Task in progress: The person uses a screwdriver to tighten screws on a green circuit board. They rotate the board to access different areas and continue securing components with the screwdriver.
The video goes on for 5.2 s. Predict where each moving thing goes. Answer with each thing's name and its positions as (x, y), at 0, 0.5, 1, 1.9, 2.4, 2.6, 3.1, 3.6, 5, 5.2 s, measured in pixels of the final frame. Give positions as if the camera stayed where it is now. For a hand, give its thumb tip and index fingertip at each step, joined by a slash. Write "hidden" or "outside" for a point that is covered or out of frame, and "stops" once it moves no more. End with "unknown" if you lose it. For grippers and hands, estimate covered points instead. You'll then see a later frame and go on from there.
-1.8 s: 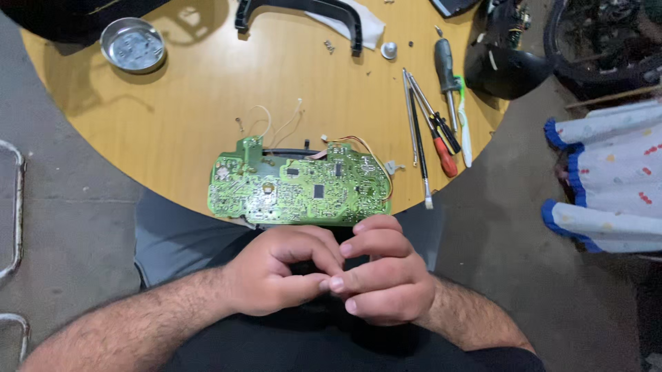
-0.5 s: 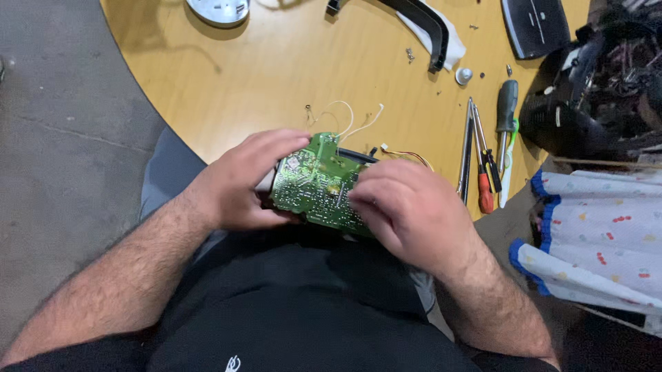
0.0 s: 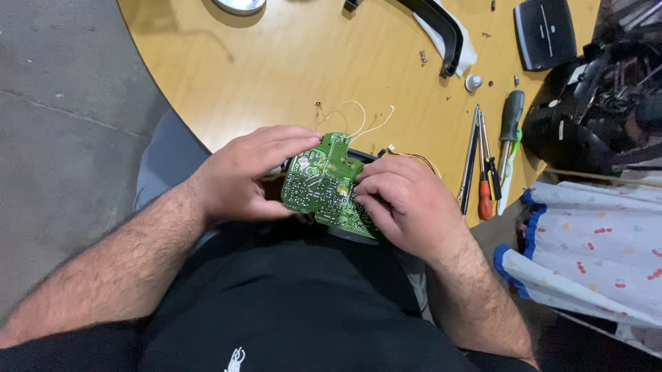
right hand: (356, 194)/(359, 192) (347, 194)/(352, 196) (337, 196)/(339, 195) (330, 174)/(334, 179) (327, 175)/(336, 182) stops

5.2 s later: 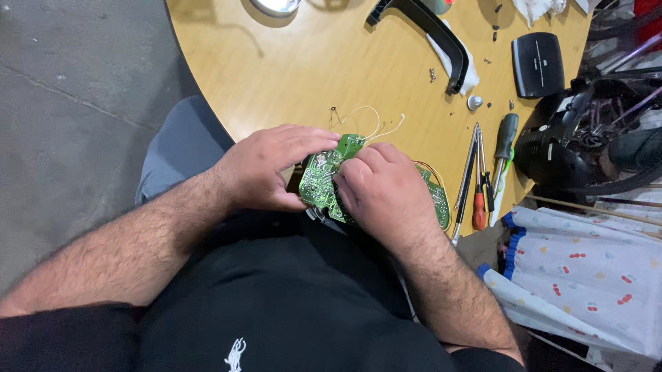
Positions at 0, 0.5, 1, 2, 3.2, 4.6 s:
green circuit board: (366, 191) (380, 189) stops

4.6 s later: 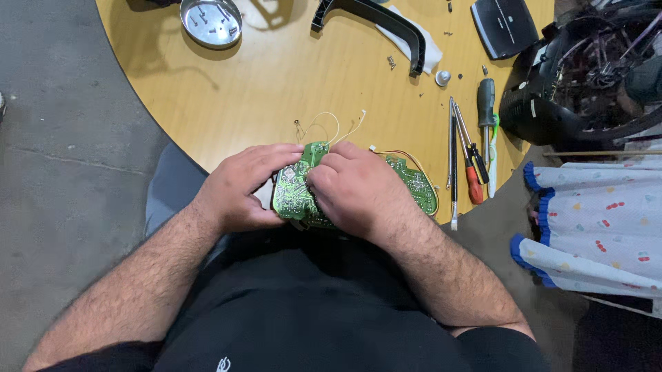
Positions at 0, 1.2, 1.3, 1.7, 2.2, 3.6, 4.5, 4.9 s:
black and yellow screwdriver: (473, 148) (476, 148) (475, 148) (478, 150) (536, 158) (342, 190) (331, 193) (335, 187)
left hand: (302, 209)/(299, 157) (303, 211)/(303, 150) (305, 210)/(304, 151) (305, 211)/(304, 152) (300, 218)/(304, 151) (297, 222)/(301, 154) stops
right hand: (313, 180)/(324, 186) (484, 175)/(494, 165) (479, 175)/(490, 164) (474, 178)/(488, 164) (572, 169)/(594, 164) (361, 202)/(380, 179) (346, 206)/(359, 182) (359, 195)/(365, 173)

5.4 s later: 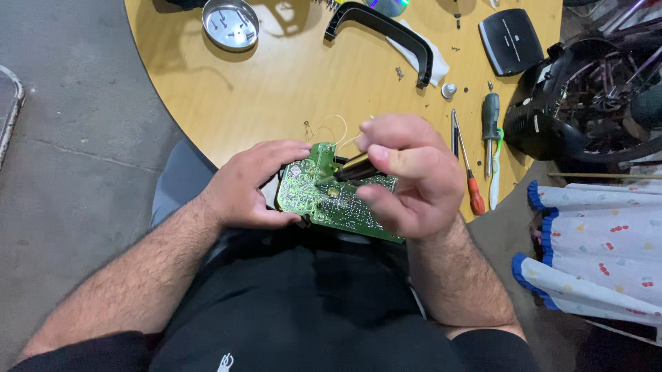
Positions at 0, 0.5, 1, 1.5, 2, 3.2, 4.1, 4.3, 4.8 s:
right hand: (364, 190)/(374, 159) (367, 190)/(364, 167) (346, 206)/(362, 169) (337, 199)/(365, 162) (356, 186)/(359, 166) (333, 185)/(369, 144) (348, 184)/(362, 155) (333, 200)/(363, 174) (335, 196)/(370, 163)

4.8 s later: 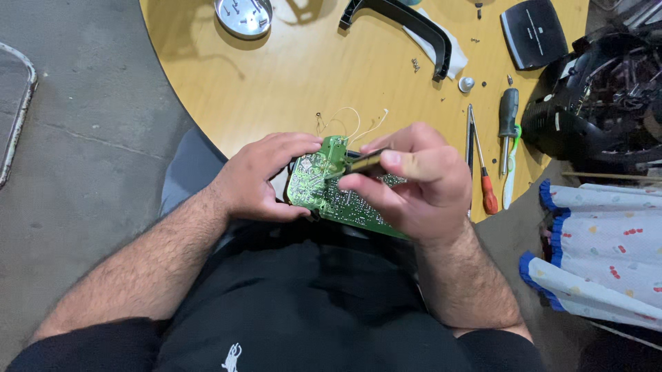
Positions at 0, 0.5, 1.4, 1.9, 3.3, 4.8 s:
green circuit board: (363, 192) (363, 193) (364, 193) (364, 192) (378, 190) (369, 182)
black and yellow screwdriver: (358, 165) (353, 175) (360, 168) (358, 169) (510, 112) hidden
left hand: (310, 214)/(321, 148) (309, 213)/(321, 148) (311, 215)/(321, 149) (311, 216)/(320, 149) (320, 213)/(324, 142) (309, 192)/(318, 126)
right hand: (348, 191)/(388, 159) (344, 192)/(368, 180) (359, 186)/(381, 163) (352, 187)/(373, 170) (516, 111)/(551, 114) (447, 98)/(438, 96)

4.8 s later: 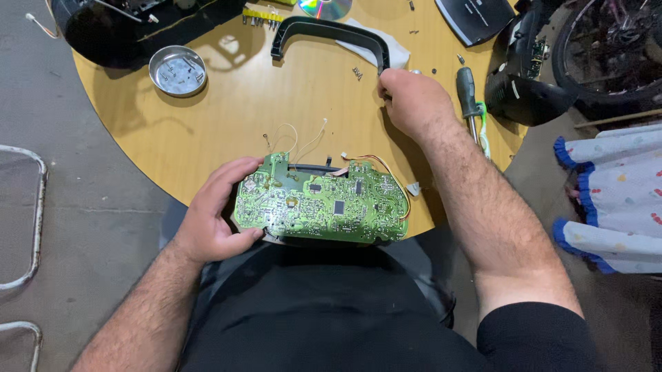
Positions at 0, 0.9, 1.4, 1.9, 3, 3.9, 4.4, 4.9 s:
green circuit board: (321, 205) (319, 204) (340, 199) (338, 198) (336, 201) (325, 204) stops
black and yellow screwdriver: hidden (436, 123) (476, 239) (458, 221) (417, 214) (409, 214) (423, 215) (462, 239)
left hand: (263, 229)/(257, 164) (257, 228)/(245, 160) (332, 245)/(342, 195) (345, 242)/(362, 189) (354, 246)/(360, 192) (347, 252)/(357, 192) (346, 248)/(353, 191) (414, 239)/(415, 226)
right hand: (394, 98)/(386, 98) (421, 126)/(426, 128) (443, 232)/(455, 239) (430, 212)/(443, 221) (401, 206)/(403, 211) (392, 211)/(396, 215) (401, 204)/(405, 212) (421, 232)/(442, 239)

